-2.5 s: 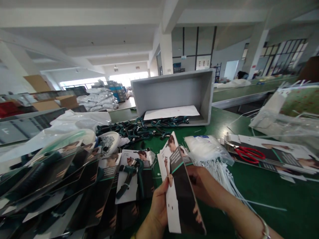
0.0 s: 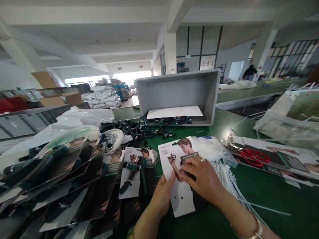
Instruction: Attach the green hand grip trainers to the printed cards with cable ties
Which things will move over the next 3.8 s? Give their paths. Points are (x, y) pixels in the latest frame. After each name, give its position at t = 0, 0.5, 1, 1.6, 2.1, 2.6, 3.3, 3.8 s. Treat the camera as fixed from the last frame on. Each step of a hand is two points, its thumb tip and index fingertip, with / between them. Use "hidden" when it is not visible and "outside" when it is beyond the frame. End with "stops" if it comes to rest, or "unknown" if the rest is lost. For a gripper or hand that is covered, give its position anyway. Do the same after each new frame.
white cable tie: hidden hidden hidden (196, 168) (184, 167) (193, 178) (194, 174) (190, 178)
left hand: (176, 172)/(176, 165) (170, 167)/(172, 167) (174, 174)/(168, 165) (176, 177)/(169, 165) (182, 179)/(173, 166) (184, 188)/(183, 180) (181, 186)/(179, 177) (183, 196)/(182, 179)
right hand: (184, 174)/(183, 169) (207, 163)/(206, 162) (217, 172)/(220, 179) (194, 167)/(197, 169) (191, 175)/(194, 179) (194, 171)/(196, 173) (200, 169)/(200, 173) (199, 170)/(207, 181)

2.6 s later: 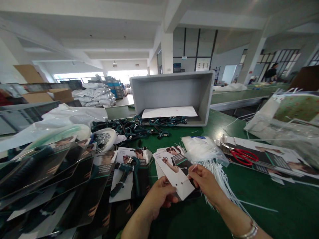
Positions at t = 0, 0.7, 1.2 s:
left hand: (178, 188)/(177, 180) (174, 187)/(173, 178) (176, 196)/(176, 179)
right hand: (188, 171)/(190, 172) (194, 169)/(194, 173) (193, 170)/(200, 181)

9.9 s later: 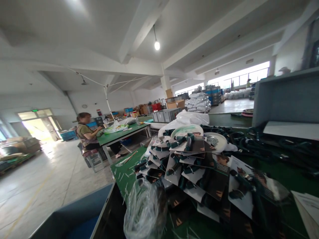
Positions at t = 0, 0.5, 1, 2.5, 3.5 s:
printed backing card: (310, 210) outside outside outside outside

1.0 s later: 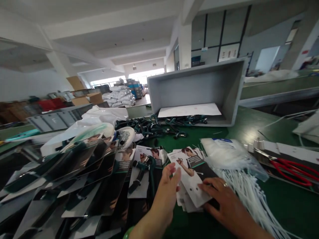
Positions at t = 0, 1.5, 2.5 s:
printed backing card: (195, 177) (193, 174) (195, 166)
left hand: (179, 178)/(178, 170) (186, 179)/(180, 166) (205, 182)/(203, 187)
right hand: (209, 202)/(199, 187) (209, 197)/(203, 185) (214, 191)/(209, 188)

